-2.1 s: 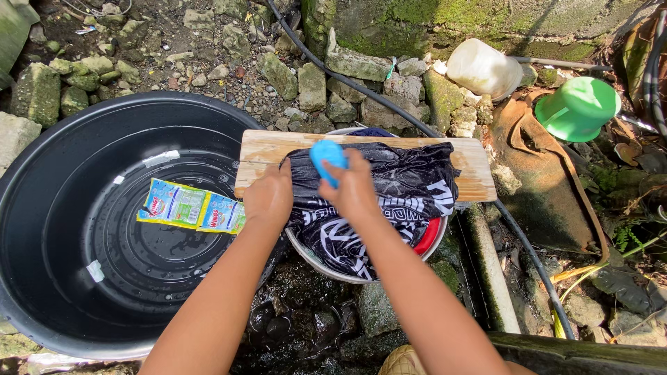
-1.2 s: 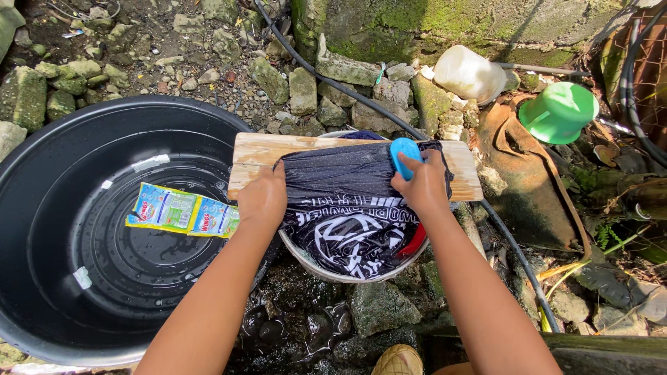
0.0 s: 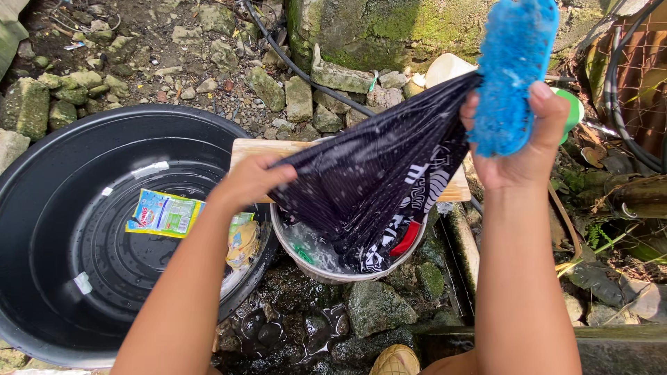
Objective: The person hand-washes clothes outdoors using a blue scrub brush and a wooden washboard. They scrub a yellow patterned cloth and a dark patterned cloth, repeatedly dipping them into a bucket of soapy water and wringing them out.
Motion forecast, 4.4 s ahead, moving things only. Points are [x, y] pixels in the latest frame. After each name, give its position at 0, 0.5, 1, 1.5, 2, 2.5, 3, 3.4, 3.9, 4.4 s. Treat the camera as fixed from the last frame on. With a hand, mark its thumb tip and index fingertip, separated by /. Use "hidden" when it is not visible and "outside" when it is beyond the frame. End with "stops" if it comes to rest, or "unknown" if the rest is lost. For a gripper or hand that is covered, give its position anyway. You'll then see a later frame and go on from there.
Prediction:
blue scrub brush: [513, 75] [398, 156] [381, 158] [306, 174] [327, 157] [403, 163] [338, 179] [353, 150] [453, 93] [439, 142]
dark garment with white print: [367, 187] [344, 203] [343, 202] [369, 197] [366, 200] [344, 204] [351, 221] [353, 221] [360, 185] [342, 194]
left hand: [293, 174]/[290, 179] [289, 175]/[288, 164] [277, 184]/[272, 166] [277, 185]/[271, 165] [277, 183]/[272, 163] [277, 183]/[267, 165] [327, 181]/[325, 130] [342, 209]/[350, 191] [323, 197]/[322, 186] [283, 152]/[270, 157]
right hand: [535, 88]/[501, 69] [388, 157]/[406, 142] [372, 175]/[379, 155] [301, 198]/[300, 174] [320, 183]/[325, 157] [391, 180]/[398, 156] [357, 178]/[330, 146] [374, 150]/[343, 133] [485, 102]/[444, 82] [447, 133]/[445, 131]

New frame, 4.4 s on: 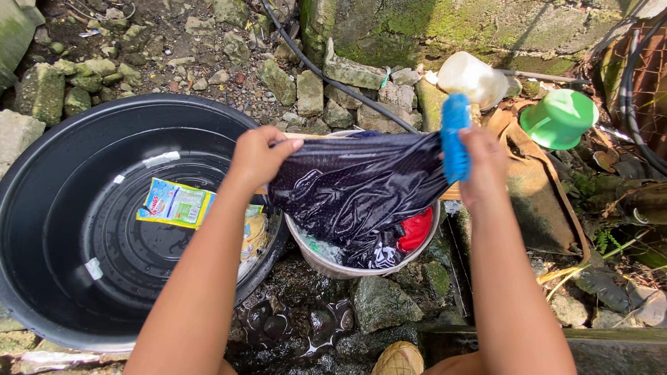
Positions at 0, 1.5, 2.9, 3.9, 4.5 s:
blue scrub brush: [455, 139] [404, 174] [496, 174] [456, 179] [440, 191]
dark garment with white print: [356, 187] [358, 196] [378, 179] [366, 189] [397, 225]
left hand: [298, 144]/[285, 149] [314, 201]/[311, 172] [325, 112]/[322, 127] [356, 196]/[362, 148] [392, 238]/[386, 216]
right hand: [464, 129]/[462, 127] [397, 171]/[406, 157] [498, 193]/[479, 153] [456, 187]/[440, 159] [438, 190]/[433, 183]

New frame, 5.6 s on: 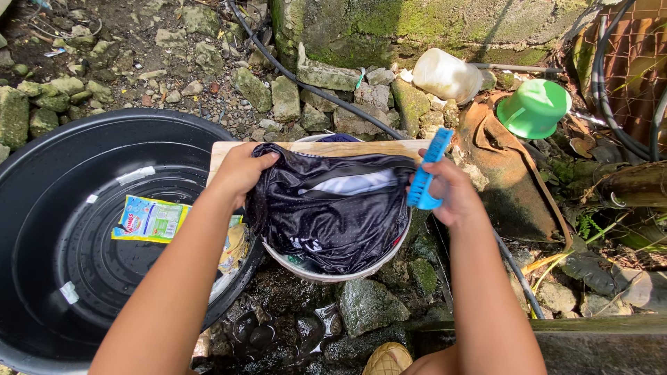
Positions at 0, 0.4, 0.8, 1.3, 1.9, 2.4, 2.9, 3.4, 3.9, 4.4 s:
blue scrub brush: [429, 169] [298, 172] [381, 156] [356, 163] [399, 164] [410, 154] [409, 163] stops
dark garment with white print: [331, 208] [361, 212] [333, 211] [331, 213] [319, 214] [317, 214] [335, 209] [315, 196] [297, 210] [300, 219]
left hand: [278, 155]/[277, 154] [290, 184]/[288, 176] [285, 179]/[283, 178] [287, 180]/[284, 180] [387, 223]/[368, 183] [321, 238]/[323, 236] [344, 160]/[353, 172] [270, 116]/[306, 131] [323, 190]/[323, 194] [328, 174]/[332, 182]
right hand: [432, 168]/[424, 156] [297, 194]/[305, 170] [371, 171]/[381, 152] [354, 182]/[357, 159] [397, 163]/[406, 149] [398, 169]/[409, 154] [333, 257]/[350, 193] [369, 190]/[355, 164] [326, 162]/[325, 180] [329, 165]/[347, 176]

